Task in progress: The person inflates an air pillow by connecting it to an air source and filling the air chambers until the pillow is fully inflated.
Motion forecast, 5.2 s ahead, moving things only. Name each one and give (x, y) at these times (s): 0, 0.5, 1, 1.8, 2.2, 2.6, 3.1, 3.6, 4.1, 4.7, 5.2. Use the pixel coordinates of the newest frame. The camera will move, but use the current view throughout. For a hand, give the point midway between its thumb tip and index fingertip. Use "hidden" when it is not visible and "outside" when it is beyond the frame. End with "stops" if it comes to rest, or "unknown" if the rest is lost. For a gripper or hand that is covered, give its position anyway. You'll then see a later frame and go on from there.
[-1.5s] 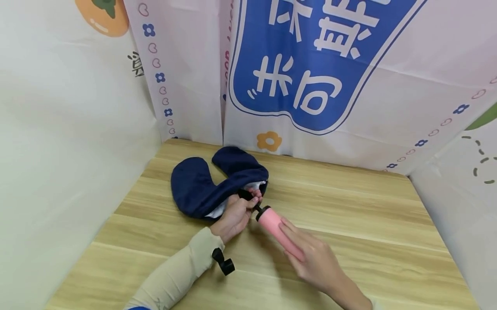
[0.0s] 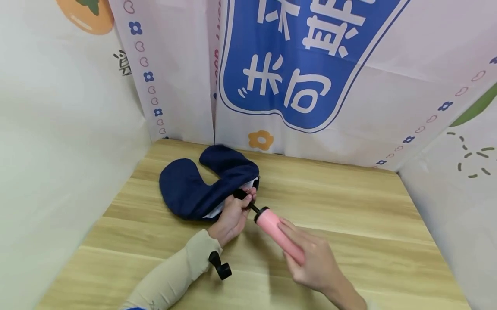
pink hand air pump with black nozzle: (271, 226) (277, 234) (274, 225) (283, 230) (260, 221) (287, 234) (263, 228) (280, 232) (266, 230) (269, 224) (282, 231)
right hand: (276, 237) (282, 248) (278, 236) (289, 246) (265, 238) (293, 252) (266, 247) (287, 248) (269, 245) (272, 237) (289, 249)

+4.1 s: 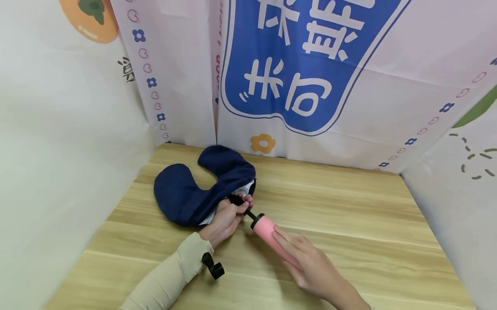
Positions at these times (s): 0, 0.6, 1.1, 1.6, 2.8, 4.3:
pink hand air pump with black nozzle: (269, 232) (271, 226) (284, 234) (269, 227) (264, 226) (285, 228)
left hand: (240, 199) (244, 197) (240, 193) (247, 199) (244, 199) (248, 192)
right hand: (271, 248) (274, 240) (291, 251) (273, 242) (266, 242) (294, 244)

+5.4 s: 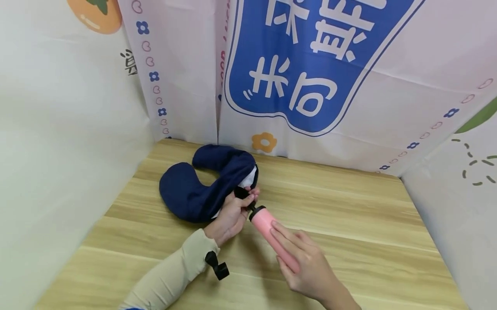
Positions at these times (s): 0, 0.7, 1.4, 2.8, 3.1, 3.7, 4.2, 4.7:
pink hand air pump with black nozzle: (266, 226) (300, 244) (289, 239) (283, 226) (280, 231) (276, 227) (296, 238) (269, 224)
left hand: (246, 192) (247, 188) (246, 190) (256, 197) (247, 194) (249, 201) (243, 195) (245, 200)
right hand: (268, 241) (311, 261) (298, 258) (287, 238) (285, 247) (281, 242) (307, 254) (273, 238)

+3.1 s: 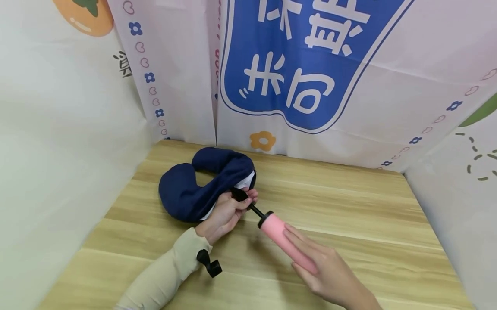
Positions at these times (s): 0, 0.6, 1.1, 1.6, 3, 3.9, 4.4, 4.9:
navy U-shaped inflatable neck pillow: (214, 189) (213, 195) (209, 191) (208, 193) (209, 189) (204, 191) (205, 193) (204, 186)
pink hand air pump with black nozzle: (277, 232) (273, 227) (293, 239) (266, 224) (284, 239) (276, 235) (265, 228) (284, 239)
right hand: (281, 247) (278, 243) (303, 255) (270, 239) (294, 257) (281, 249) (270, 239) (291, 255)

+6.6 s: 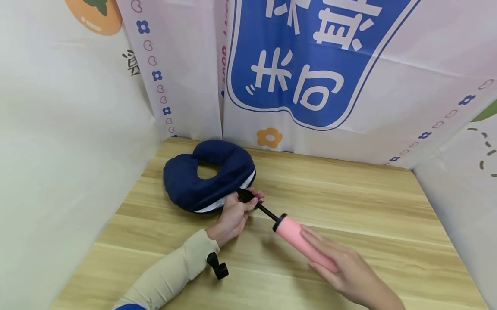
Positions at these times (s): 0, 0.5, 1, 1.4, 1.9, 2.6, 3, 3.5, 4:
pink hand air pump with black nozzle: (293, 233) (286, 229) (278, 228) (280, 227) (281, 227) (283, 225) (284, 223) (284, 223) (292, 216)
left hand: (249, 194) (257, 201) (252, 204) (231, 198) (228, 190) (228, 194) stops
right hand: (300, 248) (289, 241) (280, 239) (283, 237) (283, 237) (288, 229) (280, 223) (253, 214) (262, 213)

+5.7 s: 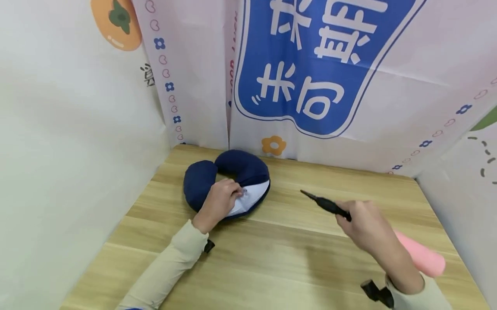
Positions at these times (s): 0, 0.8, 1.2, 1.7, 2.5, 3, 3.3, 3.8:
navy U-shaped inflatable neck pillow: (228, 189) (236, 196) (236, 196) (237, 197) (238, 197) (238, 197) (239, 199) (240, 203)
pink hand air pump with black nozzle: (374, 232) (353, 221) (349, 226) (349, 230) stops
left hand: (236, 192) (246, 205) (247, 206) (247, 206) (248, 206) (249, 205) (249, 206) (248, 209)
right hand: (324, 212) (320, 206) (316, 211) (298, 203) (255, 212) (252, 211) stops

